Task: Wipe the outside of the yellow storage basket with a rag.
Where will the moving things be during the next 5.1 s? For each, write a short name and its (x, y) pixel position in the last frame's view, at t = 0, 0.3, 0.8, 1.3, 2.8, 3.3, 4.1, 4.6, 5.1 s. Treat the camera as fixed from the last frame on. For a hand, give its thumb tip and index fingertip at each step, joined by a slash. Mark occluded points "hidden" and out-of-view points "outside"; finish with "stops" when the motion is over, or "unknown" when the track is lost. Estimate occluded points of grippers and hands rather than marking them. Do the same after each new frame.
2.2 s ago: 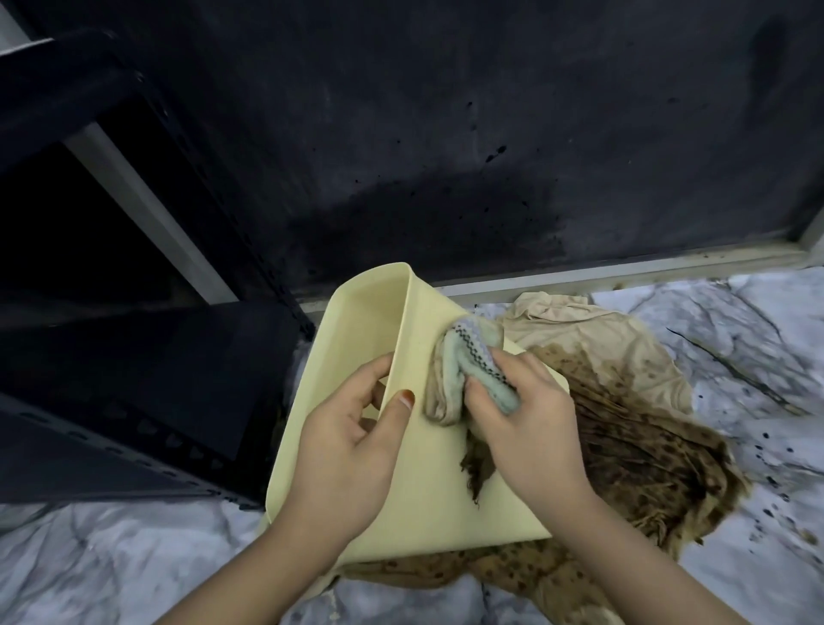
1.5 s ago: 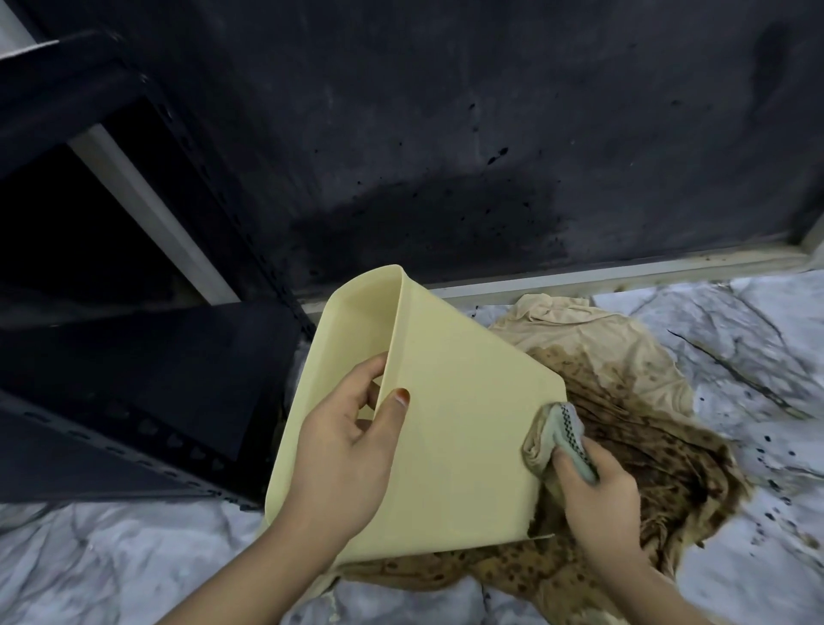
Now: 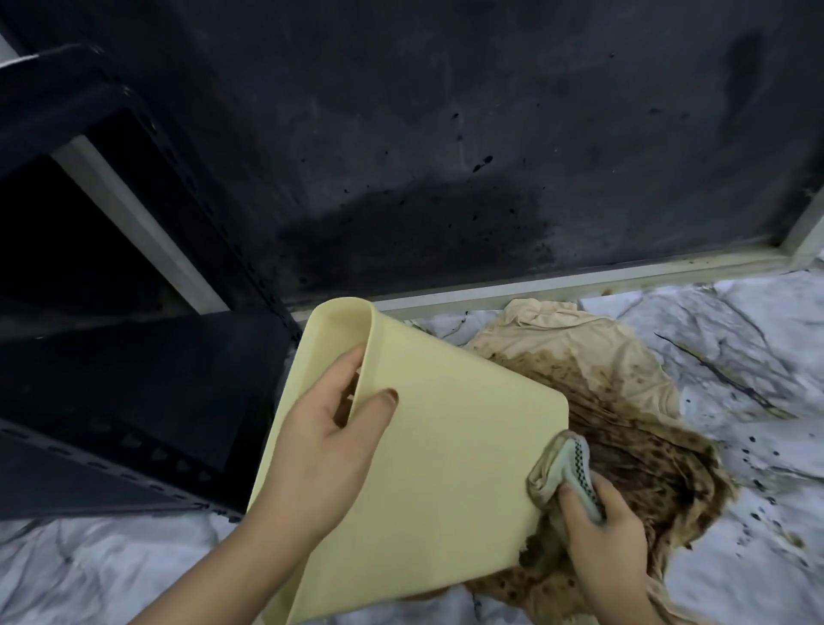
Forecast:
yellow plastic storage basket: (412, 457) (410, 466) (396, 444) (395, 425) (418, 423) (418, 440) (401, 409) (404, 416) (402, 406)
pale green rag with checkered stripe: (563, 479) (507, 492) (447, 399) (551, 402) (584, 438) (577, 471) (448, 428) (584, 459) (452, 425)
left hand: (389, 391)/(421, 352) (375, 349)/(391, 352) (383, 373)/(409, 371) (368, 370)/(391, 369) (382, 384)/(402, 357) (388, 348)/(393, 361) (387, 378)/(393, 379) (377, 377)/(383, 383) (391, 387)/(402, 387)
right hand: (565, 477)/(570, 462) (497, 511)/(501, 486) (453, 419)/(453, 393) (558, 407)/(550, 397) (591, 448)/(583, 423) (585, 488)/(579, 462) (458, 450)/(438, 412) (588, 467)/(586, 443) (458, 437)/(442, 405)

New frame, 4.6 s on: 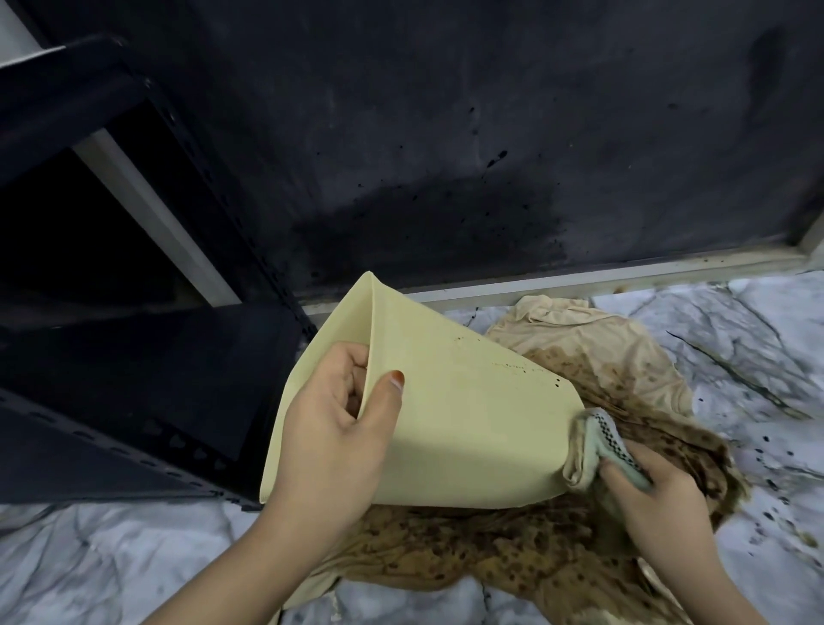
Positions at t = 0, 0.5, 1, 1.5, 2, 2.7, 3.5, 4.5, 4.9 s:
yellow plastic storage basket: (425, 406) (423, 396) (420, 408) (441, 423) (416, 404) (425, 412) (424, 406) (448, 409) (494, 424)
pale green rag with checkered stripe: (597, 454) (471, 416) (569, 422) (593, 460) (456, 426) (591, 449) (508, 376) (522, 385) (590, 313)
left hand: (397, 366)/(404, 373) (412, 376)/(424, 376) (392, 383)/(403, 379) (371, 361)/(378, 334) (399, 375)/(416, 348) (396, 372)/(418, 355) (395, 361)/(411, 342) (439, 337)/(438, 340) (520, 366)/(509, 364)
right hand: (602, 462)/(599, 439) (478, 427)/(461, 396) (575, 428)/(564, 412) (599, 472)/(596, 447) (457, 443)/(446, 404) (593, 457)/(597, 438) (513, 367)/(503, 360) (527, 387)/(523, 358) (598, 303)/(581, 310)

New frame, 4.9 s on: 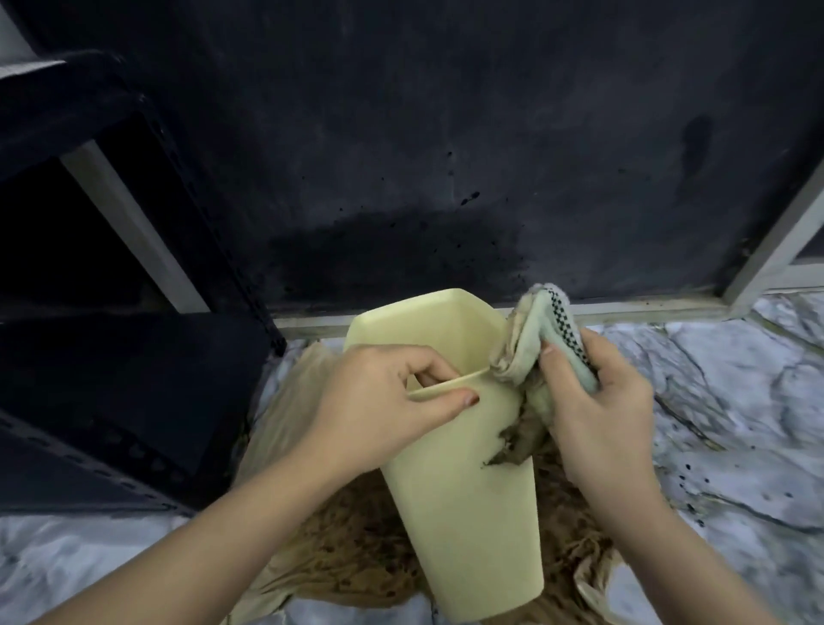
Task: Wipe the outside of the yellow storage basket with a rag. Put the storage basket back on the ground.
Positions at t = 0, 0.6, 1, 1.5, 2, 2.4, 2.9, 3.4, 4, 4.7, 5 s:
yellow plastic storage basket: (451, 445) (464, 456) (454, 471) (448, 472) (454, 472) (433, 398) (441, 400) (444, 393) stops
pale green rag with checkered stripe: (538, 350) (569, 452) (569, 551) (561, 550) (568, 539) (504, 402) (516, 391) (534, 420) (572, 562) (557, 396) (506, 241)
left hand: (477, 393)/(467, 391) (448, 425)/(434, 444) (392, 564)/(376, 507) (369, 576)/(362, 558) (355, 569)/(360, 554) (346, 447)/(348, 428) (363, 422)/(370, 408) (371, 448)/(350, 439) outside/(339, 455) (418, 455)/(396, 339) (415, 252)/(403, 220)
right hand: (545, 342)/(530, 348) (565, 441)/(572, 436) (558, 541)/(578, 519) (547, 546)/(559, 512) (553, 540)/(565, 527) (495, 412)/(495, 389) (508, 397)/(503, 392) (532, 431)/(537, 417) (590, 574)/(584, 520) (568, 396)/(557, 336) (511, 234)/(512, 233)

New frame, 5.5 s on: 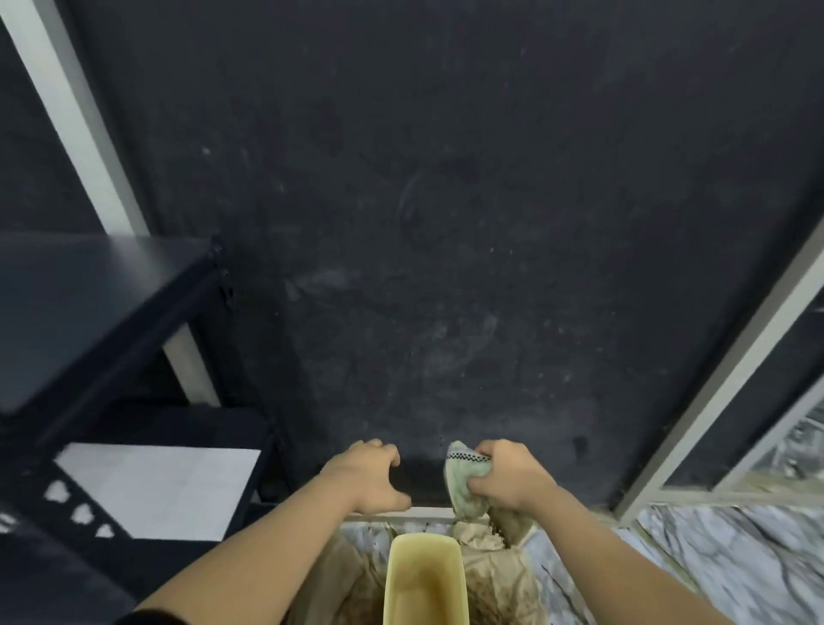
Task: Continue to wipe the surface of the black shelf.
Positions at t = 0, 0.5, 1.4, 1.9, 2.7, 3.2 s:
pale green rag with checkered stripe: (469, 482) (520, 390) (324, 318) outside (25, 273) (18, 271)
left hand: (411, 499)/(401, 455) (432, 416)/(408, 356) (176, 330)/(165, 285) outside outside outside
right hand: (474, 483)/(473, 473) (526, 384)/(526, 382) (327, 312)/(328, 312) outside/(13, 257) (12, 262)/(47, 247) (6, 262)/(40, 246)

